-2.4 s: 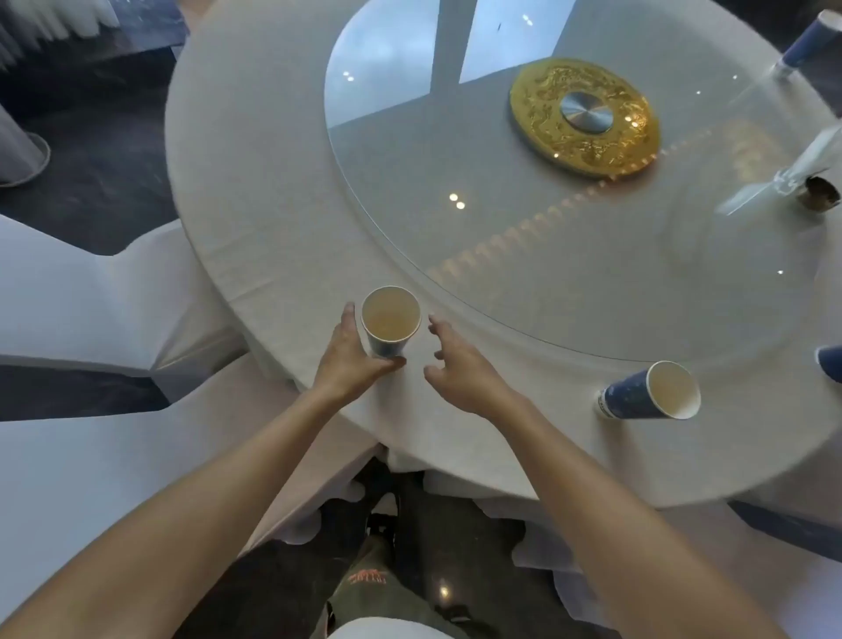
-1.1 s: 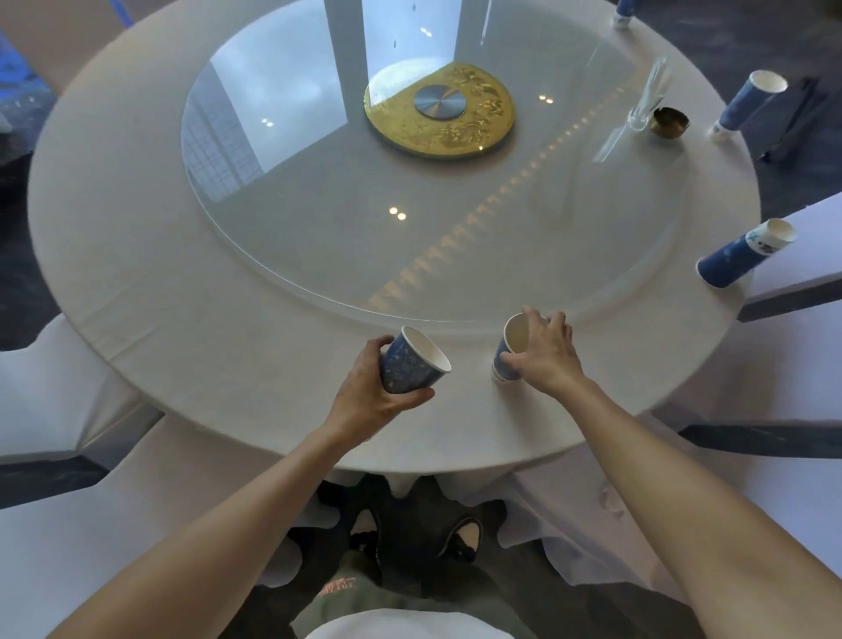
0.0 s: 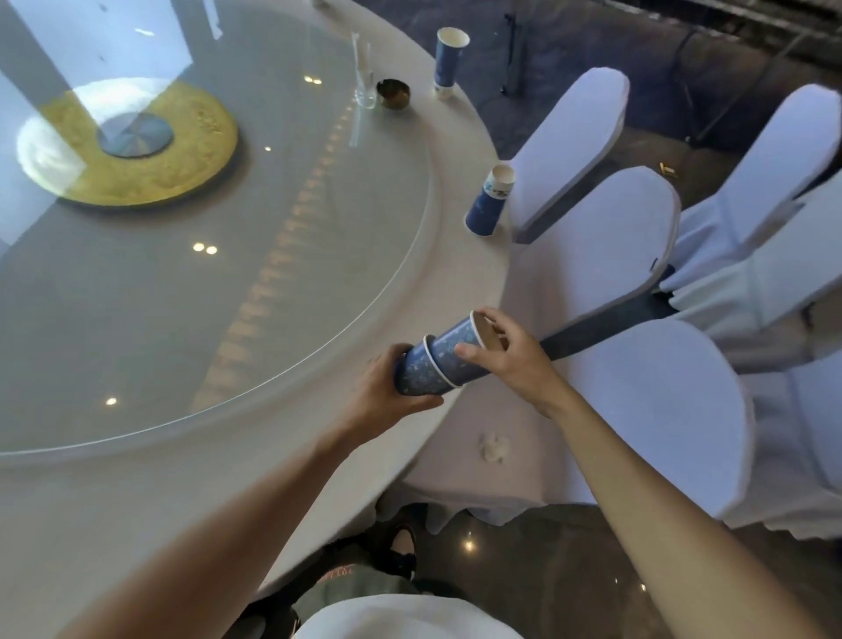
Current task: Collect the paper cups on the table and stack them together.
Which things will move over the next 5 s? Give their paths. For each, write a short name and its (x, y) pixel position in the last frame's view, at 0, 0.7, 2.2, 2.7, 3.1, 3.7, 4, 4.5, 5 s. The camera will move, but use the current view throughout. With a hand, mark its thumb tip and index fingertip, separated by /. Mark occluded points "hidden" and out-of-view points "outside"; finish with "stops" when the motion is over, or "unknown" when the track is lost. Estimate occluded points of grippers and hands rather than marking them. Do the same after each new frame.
blue paper cup: (421, 372) (505, 417) (468, 439) (509, 395) (555, 382) (711, 397) (742, 381) (693, 299) (616, 268)
blue paper cup: (462, 349) (529, 395) (477, 422) (525, 381) (589, 369) (825, 401) outside (776, 271) (669, 223)
crumpled white tissue: (493, 448) (493, 448) (493, 448) (531, 381) (619, 322) (747, 391) hidden hidden hidden
left hand: (443, 404)/(423, 351) (530, 446)/(512, 397) (487, 448)/(453, 421) (526, 412)/(499, 376) (578, 402)/(545, 356) (757, 420)/(712, 377) (777, 401)/(736, 363) (739, 299)/(673, 285) (639, 252)/(603, 261)
right hand: (456, 348)/(472, 315) (512, 385)/(517, 372) (506, 465)/(495, 455) (528, 384)/(524, 381) (619, 327)/(613, 311) (763, 401)/(736, 379) (801, 392)/(772, 390) (738, 293)/(722, 301) (642, 207)/(622, 208)

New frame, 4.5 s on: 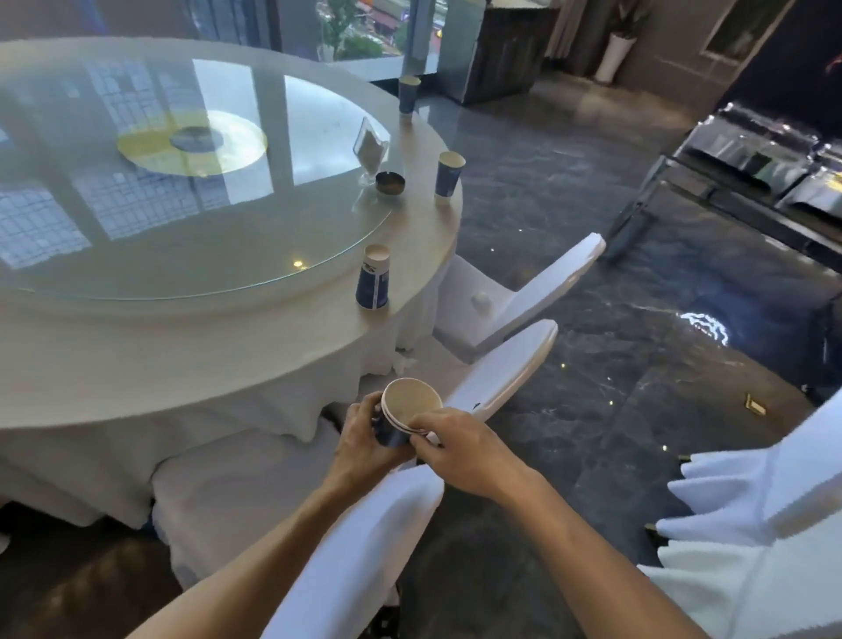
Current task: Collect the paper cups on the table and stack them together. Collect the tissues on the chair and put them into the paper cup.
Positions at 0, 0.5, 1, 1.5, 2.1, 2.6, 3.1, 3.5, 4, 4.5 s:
blue paper cup: (397, 422) (371, 356) (402, 320) (401, 333) (371, 227) (415, 240) (411, 294) (408, 341) (404, 359) (430, 332)
blue paper cup: (410, 402) (368, 328) (391, 303) (388, 318) (343, 217) (403, 227) (402, 284) (398, 335) (396, 354) (423, 325)
blue paper cup: (374, 278) (374, 278) (374, 278) (374, 287) (409, 264) (429, 272) (422, 312) (411, 348) (409, 367) (434, 340)
crumpled white tissue: (403, 361) (403, 361) (403, 361) (403, 361) (403, 361) (403, 361) (403, 361) (403, 361) (403, 361) (434, 316)
left hand: (426, 443)/(395, 398) (395, 352)/(356, 342) (426, 315)/(380, 318) (420, 329)/(379, 331) (386, 221)/(339, 232) (433, 245)/(389, 238) (429, 292)/(385, 281) (423, 336)/(383, 339) (418, 356)/(383, 354) (443, 332)/(410, 325)
right hand: (418, 431)/(410, 435) (416, 309)/(406, 304) (403, 270)/(369, 255) (379, 282)/(362, 275) (435, 273)/(421, 256) (446, 282)/(430, 264) (437, 309)/(418, 287) (441, 342)/(415, 333) (424, 371)/(401, 371) (433, 317)/(434, 315)

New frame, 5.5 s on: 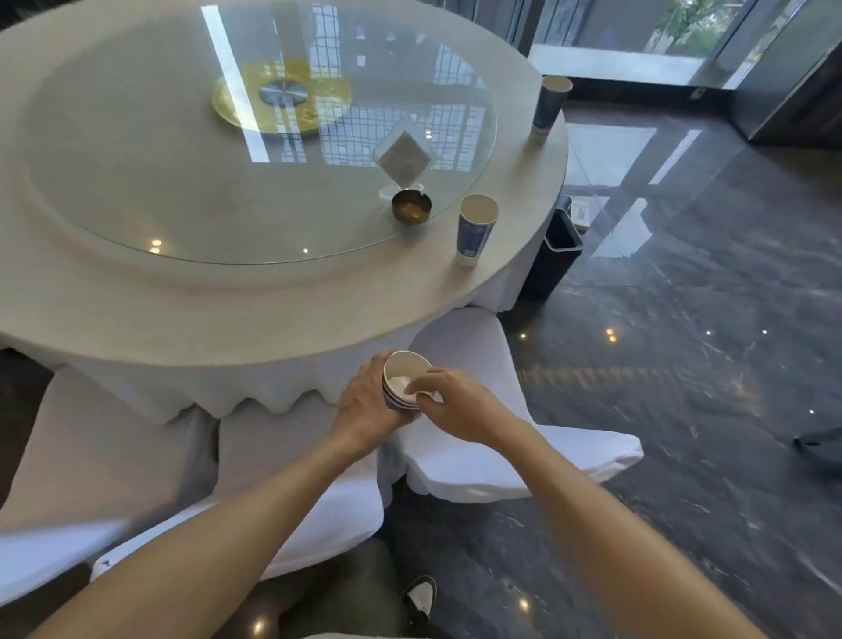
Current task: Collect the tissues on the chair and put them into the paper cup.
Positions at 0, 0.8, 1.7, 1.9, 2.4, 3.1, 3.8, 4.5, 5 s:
blue paper cup: (403, 393) (443, 349) (449, 372) (463, 363) (505, 326) (521, 331) (600, 296) (552, 279) (469, 239)
blue paper cup: (407, 375) (444, 339) (450, 365) (463, 356) (508, 314) (527, 319) (596, 279) (543, 264) (460, 228)
blue paper cup: (399, 402) hidden (447, 382) (463, 374) (503, 335) (514, 343) (604, 310) (564, 297) (485, 255)
crumpled white tissue: (403, 385) (442, 346) (447, 370) (460, 362) hidden hidden hidden hidden hidden
crumpled white tissue: (477, 398) (477, 398) (478, 396) (490, 337) (509, 313) (550, 300) (596, 284) (546, 271) (463, 233)
left hand: (428, 410)/(399, 355) (459, 360)/(433, 330) (461, 385)/(442, 355) (475, 378)/(455, 340) (533, 340)/(500, 300) (544, 350)/(507, 305) (630, 295)/(576, 275) (573, 268)/(518, 263) (491, 231)/(440, 232)
right hand: (422, 394)/(409, 391) (498, 371)/(505, 339) (486, 389)/(484, 388) (493, 339)/(498, 335) (518, 317)/(513, 314) (524, 336)/(518, 360) (631, 287)/(608, 276) (588, 262)/(559, 214) (492, 233)/(475, 173)

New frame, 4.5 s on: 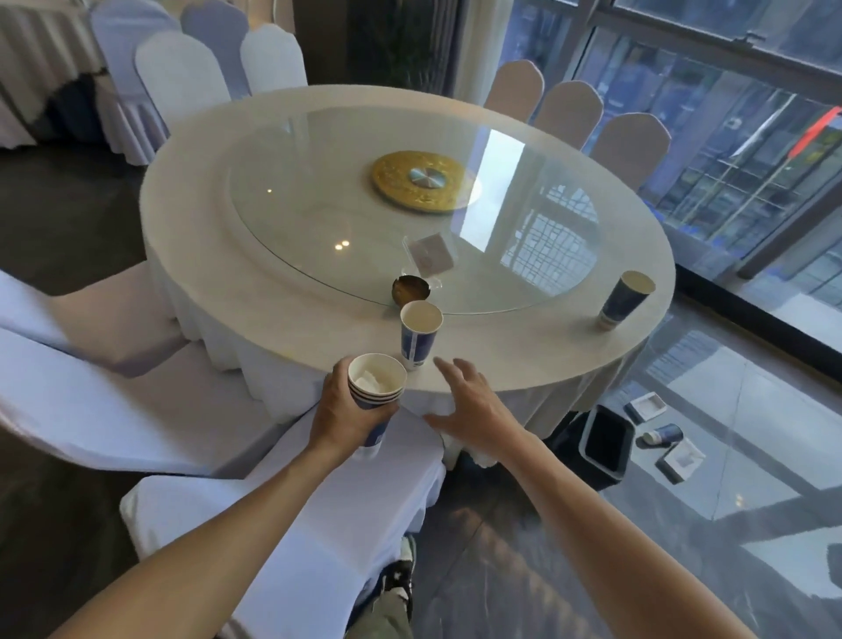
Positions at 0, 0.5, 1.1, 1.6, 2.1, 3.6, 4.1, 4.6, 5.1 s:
blue paper cup: (375, 395) (368, 321) (378, 278) (461, 225) (572, 287) (605, 298) (603, 286) (679, 240) (773, 279)
blue paper cup: (378, 375) (368, 307) (375, 263) (457, 206) (571, 276) (609, 289) (606, 277) (682, 229) (777, 270)
blue paper cup: (372, 422) (369, 342) (384, 296) (470, 245) (574, 295) (603, 302) (602, 290) (678, 245) (771, 284)
blue paper cup: (420, 333) (418, 328) (429, 331) (483, 317) (560, 324) (580, 330) (584, 319) (664, 279) (749, 320)
blue paper cup: (625, 299) (625, 299) (625, 299) (625, 299) (625, 299) (625, 299) (628, 298) (680, 330) (730, 370)
crumpled white tissue: (372, 382) (365, 315) (372, 272) (450, 215) (562, 283) hidden hidden hidden hidden
left hand: (400, 402)/(360, 359) (390, 328)/(353, 300) (397, 281)/(365, 261) (481, 225)/(446, 202) (586, 288)/(547, 256) (624, 306)/(593, 286) (622, 290)/(591, 278) (698, 244)/(670, 236) (792, 286)/(763, 274)
right hand: (422, 411)/(436, 349) (401, 334)/(438, 283) (417, 328)/(435, 292) (476, 305)/(493, 281) (563, 307)/(576, 282) (625, 296)/(638, 255) (632, 290)/(645, 268) (684, 317)/(707, 298) (731, 342)/(759, 332)

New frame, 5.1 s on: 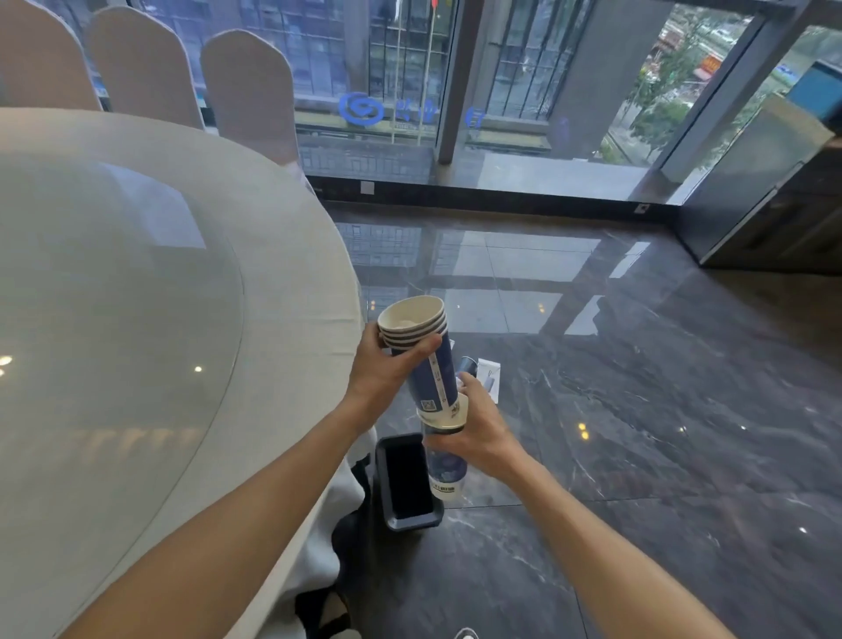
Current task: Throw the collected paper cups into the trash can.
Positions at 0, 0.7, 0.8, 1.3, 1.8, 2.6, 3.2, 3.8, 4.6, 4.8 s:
blue paper cup: (414, 332) (557, 409) (569, 408) (577, 371) (531, 330) (447, 422) (414, 455) (405, 449) hidden hidden
blue paper cup: (412, 315) (556, 392) (569, 391) (580, 360) (533, 322) (444, 412) (414, 447) (404, 446) hidden hidden
blue paper cup: (416, 341) (556, 418) (568, 417) (574, 377) (530, 335) (450, 427) (415, 460) (406, 453) hidden hidden
blue paper cup: (429, 377) (557, 426) (568, 425) (573, 383) (529, 340) (451, 432) (415, 464) (407, 456) hidden hidden
blue paper cup: (446, 455) (543, 463) (551, 467) (558, 416) (524, 366) (459, 460) (418, 483) (410, 475) hidden hidden
left hand: (436, 339)/(403, 322) (561, 459)/(538, 403) (578, 460)/(551, 402) (584, 407)/(564, 367) (552, 347)/(520, 328) (469, 428)/(435, 432) (426, 468)/(400, 460) (417, 479)/(411, 478) (509, 347)/(478, 339) (526, 318)/(497, 311)
right hand: (422, 446)/(446, 390) (552, 445)/(568, 385) (564, 438)/(581, 388) (582, 376)/(593, 353) (538, 334)/(533, 321) (454, 416)/(446, 408) (421, 461)/(419, 446) (421, 470)/(423, 474) (522, 352)/(518, 345) (534, 323)/(532, 315)

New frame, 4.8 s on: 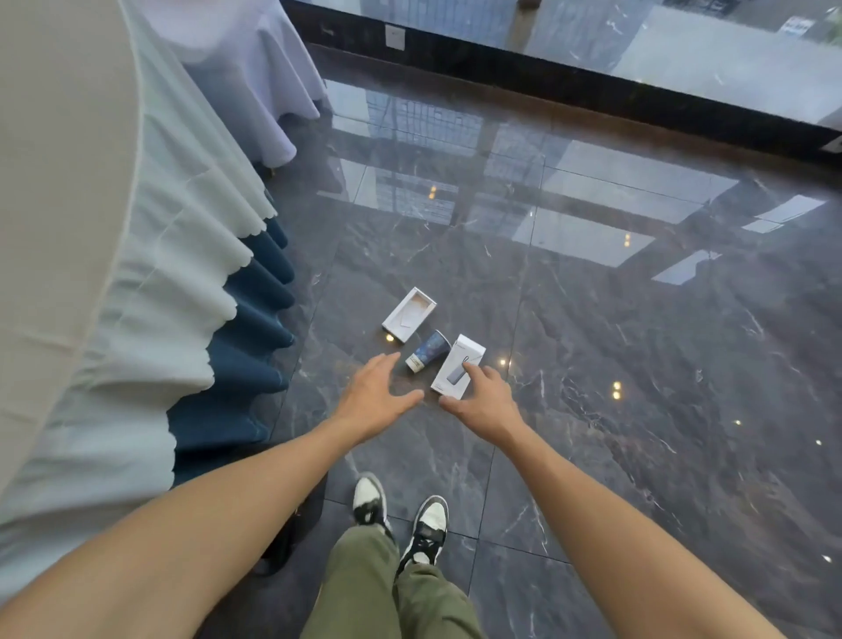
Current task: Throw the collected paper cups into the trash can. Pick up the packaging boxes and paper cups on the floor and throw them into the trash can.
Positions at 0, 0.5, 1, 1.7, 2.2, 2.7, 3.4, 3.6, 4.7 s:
blue paper cup: (428, 352) (428, 352) (428, 352) (428, 352) (428, 352) (428, 352) (428, 352) (428, 352) (473, 315)
open white box tray: (409, 314) (409, 314) (409, 314) (414, 313) (423, 321) (429, 304) (425, 303) (429, 306) (405, 308)
white power bank box: (458, 366) (458, 366) (458, 366) (456, 368) (470, 353) (464, 294) (442, 313) (443, 321) (436, 318)
left hand: (422, 390)/(393, 351) (457, 308)/(430, 286) (447, 312)/(426, 292) (417, 321)/(399, 307) (425, 324)/(406, 311) (430, 292)/(423, 303) (438, 305)/(432, 306) (442, 313)/(437, 311) (426, 311)/(418, 314)
right hand: (441, 398)/(461, 367) (479, 328)/(518, 308) (472, 329)/(501, 316) (450, 349)/(480, 346) (474, 331)/(494, 336) (476, 283)/(479, 286) (466, 317)/(470, 329) (450, 348)/(466, 350) (460, 326)/(477, 315)

